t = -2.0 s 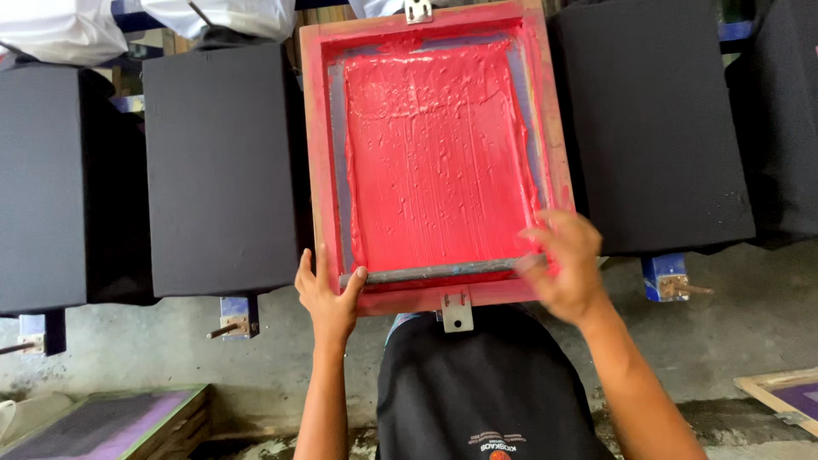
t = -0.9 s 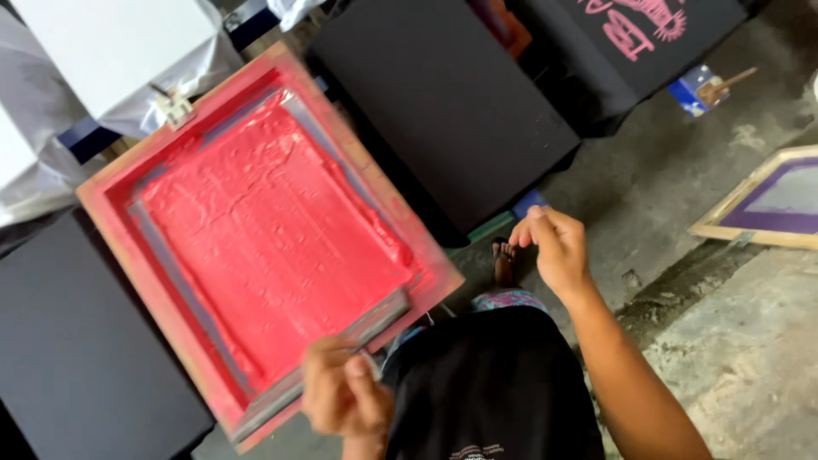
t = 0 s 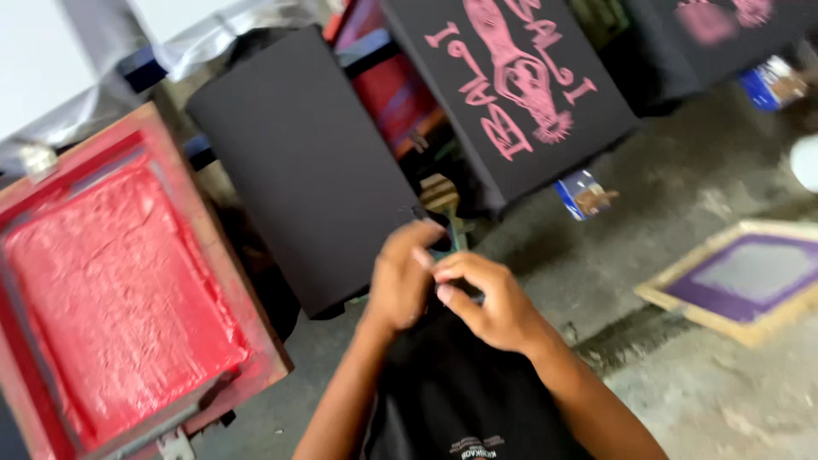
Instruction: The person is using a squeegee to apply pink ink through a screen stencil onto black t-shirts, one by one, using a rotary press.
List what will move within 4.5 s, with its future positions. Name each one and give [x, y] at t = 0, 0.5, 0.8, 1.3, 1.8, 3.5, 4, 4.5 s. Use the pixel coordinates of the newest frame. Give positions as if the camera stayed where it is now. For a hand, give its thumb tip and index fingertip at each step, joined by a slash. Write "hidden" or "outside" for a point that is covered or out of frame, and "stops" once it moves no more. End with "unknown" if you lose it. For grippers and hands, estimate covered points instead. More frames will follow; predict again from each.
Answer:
wooden screen frame with pink ink: [118, 300] [118, 300] [118, 300] [118, 300] [118, 300] [318, 203] [338, 207] [376, 199]
dark gray squeegee: [147, 428] [147, 428] [147, 428] [147, 428] [147, 428] [364, 298] hidden hidden
left hand: [429, 268]/[447, 241] [457, 309]/[452, 308] [421, 242]/[384, 204] [395, 238]/[365, 213] [399, 251]/[361, 230] [303, 330]/[263, 316] unknown
right hand: [437, 289]/[435, 281] [448, 257]/[446, 264] [453, 260]/[451, 272] [468, 255]/[463, 258] [452, 253]/[452, 270] [452, 179]/[460, 198] [473, 179]/[471, 206] [506, 184]/[507, 210]

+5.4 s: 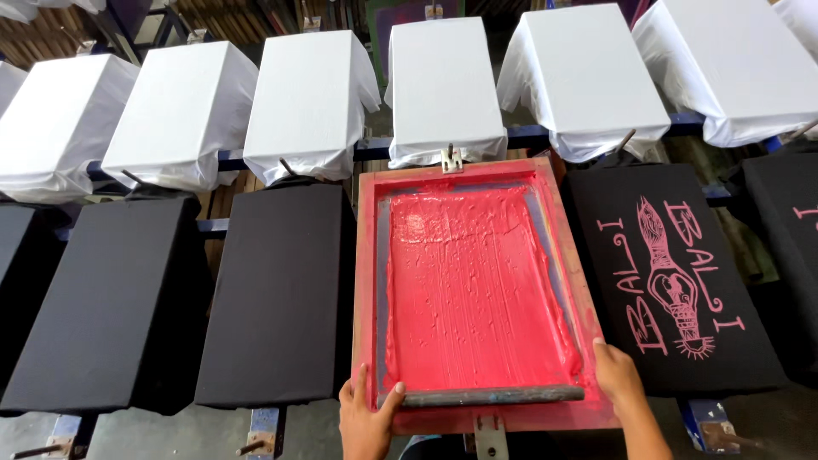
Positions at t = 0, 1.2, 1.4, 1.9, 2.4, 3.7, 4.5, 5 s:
wooden screen frame with pink ink: [476, 291] [468, 273] stops
dark gray squeegee: [488, 396] [484, 385] [483, 385] [481, 390] [472, 361] [479, 265] [483, 340] [469, 192]
left hand: [400, 382]/[365, 362] [402, 377]/[366, 354] [403, 376]/[367, 353] [406, 381]/[372, 357] [409, 362]/[373, 339] [420, 272]/[419, 258] [416, 346]/[418, 335] [411, 201]/[411, 186]
right hand: [599, 337]/[592, 354] [592, 340]/[585, 356] [591, 338]/[585, 356] [590, 341]/[585, 354] [523, 382]/[533, 343] [507, 262]/[534, 250] [523, 339]/[547, 329] [497, 196]/[523, 176]

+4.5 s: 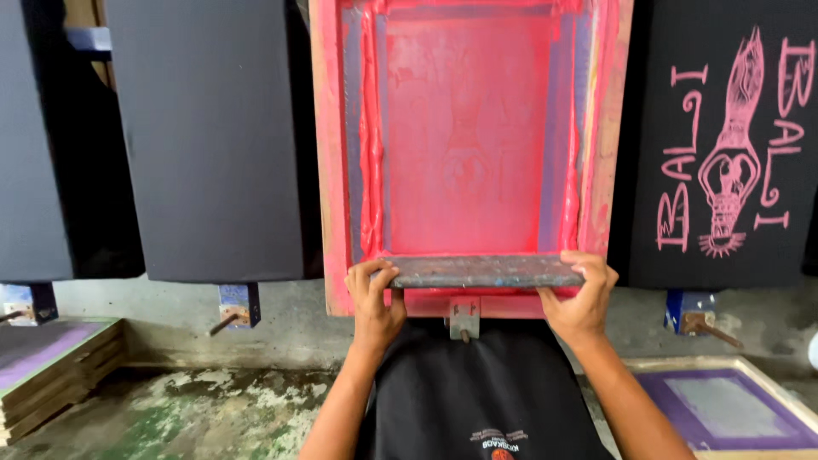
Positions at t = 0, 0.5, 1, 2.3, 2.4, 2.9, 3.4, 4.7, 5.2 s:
wooden screen frame with pink ink: [468, 138] [468, 138] [468, 138] [468, 138] [468, 138] [464, 146] [467, 165] [465, 162] [460, 157]
dark gray squeegee: [483, 272] [492, 34] [482, 88] [476, 294] [474, 296] [464, 294] [489, 317] [464, 250] [458, 37]
left hand: [395, 278]/[398, 273] [390, 50]/[389, 21] [396, 91]/[391, 74] [394, 301]/[392, 302] [395, 302]/[392, 303] [448, 344]/[430, 366] [463, 387]/[458, 407] [450, 362]/[437, 384] [444, 342]/[423, 364]
right hand: [535, 275]/[571, 270] [538, 44]/[596, 7] [528, 85]/[574, 62] [534, 298]/[566, 303] [533, 299]/[566, 305] [511, 311]/[511, 292] [478, 340]/[476, 324] [456, 264]/[452, 247] [454, 54]/[448, 44]

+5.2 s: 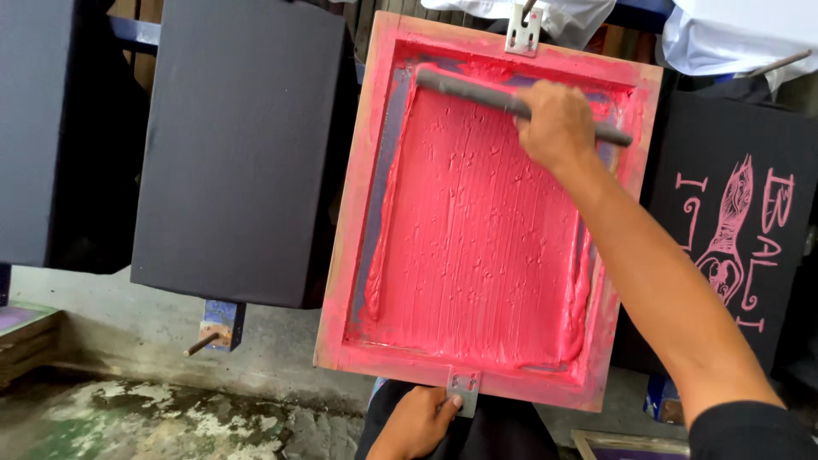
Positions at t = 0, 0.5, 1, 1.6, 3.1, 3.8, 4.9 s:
wooden screen frame with pink ink: [488, 211] [506, 230] [494, 238] [373, 242] [415, 198] [417, 190] [417, 190]
dark gray squeegee: [524, 107] [503, 369] [496, 399] [261, 442] [376, 362] [372, 302] [386, 327]
left hand: [458, 398]/[432, 419] [363, 355]/[348, 336] [380, 378]/[345, 316] [115, 380]/[90, 298] [256, 352]/[232, 295] [272, 293]/[275, 269] [294, 332]/[299, 320]
right hand: [520, 123]/[516, 112] [504, 371]/[491, 364] [647, 348]/[639, 352] [483, 383]/[461, 403] [527, 326]/[523, 335] [443, 318]/[460, 294] [446, 337]/[473, 343]

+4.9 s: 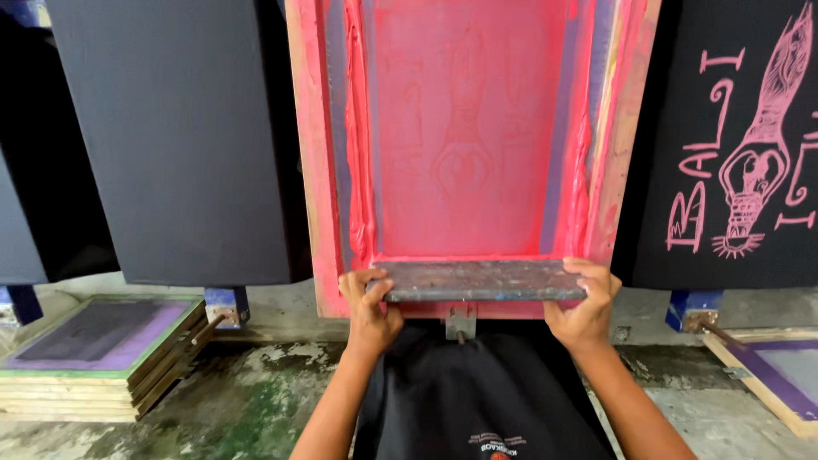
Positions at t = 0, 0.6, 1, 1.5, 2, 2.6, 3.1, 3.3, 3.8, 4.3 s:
wooden screen frame with pink ink: [467, 121] [467, 121] [467, 121] [467, 121] [467, 121] [474, 134] [478, 140] [474, 139] [475, 134] [468, 144]
dark gray squeegee: [478, 281] [491, 52] [481, 30] [473, 280] [466, 295] [481, 325] [468, 319] [459, 208] [451, 107] [443, 334]
left hand: [383, 297]/[390, 288] [373, 84]/[376, 64] [362, 56]/[364, 35] [380, 294]/[385, 290] [394, 331]/[388, 333] [453, 390]/[452, 411] [447, 375]/[444, 396] [443, 368]/[439, 391] [435, 354]/[423, 376] [325, 327]/[280, 287]
right hand: [543, 282]/[577, 286] [559, 66]/[618, 26] [543, 29]/outside [535, 280]/[569, 287] [533, 307]/[566, 301] [467, 336]/[467, 317] [457, 328]/[454, 307] [448, 219]/[453, 212] [453, 125]/[443, 107] [498, 328]/[492, 296]

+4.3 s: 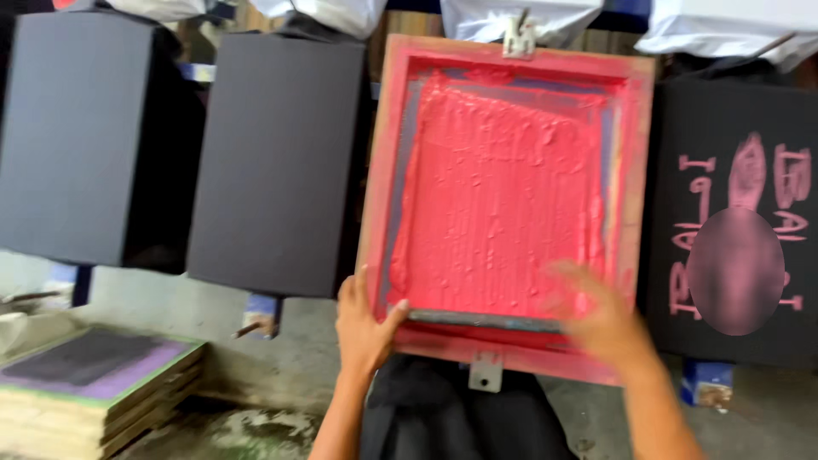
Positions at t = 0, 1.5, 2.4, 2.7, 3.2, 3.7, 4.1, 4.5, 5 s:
wooden screen frame with pink ink: [505, 207] [447, 181] [441, 185] stops
dark gray squeegee: [496, 322] [454, 306] [445, 314] stops
left hand: [397, 302]/[362, 267] [352, 293]/[321, 257] [354, 301]/[328, 260] stops
right hand: [543, 321]/[536, 298] [587, 289]/[570, 306] [585, 293]/[591, 325] [591, 294]/[581, 295] [604, 301]/[598, 320] [602, 308]/[613, 302] [612, 315]/[607, 321] [621, 316]/[599, 335] [614, 318]/[608, 323]

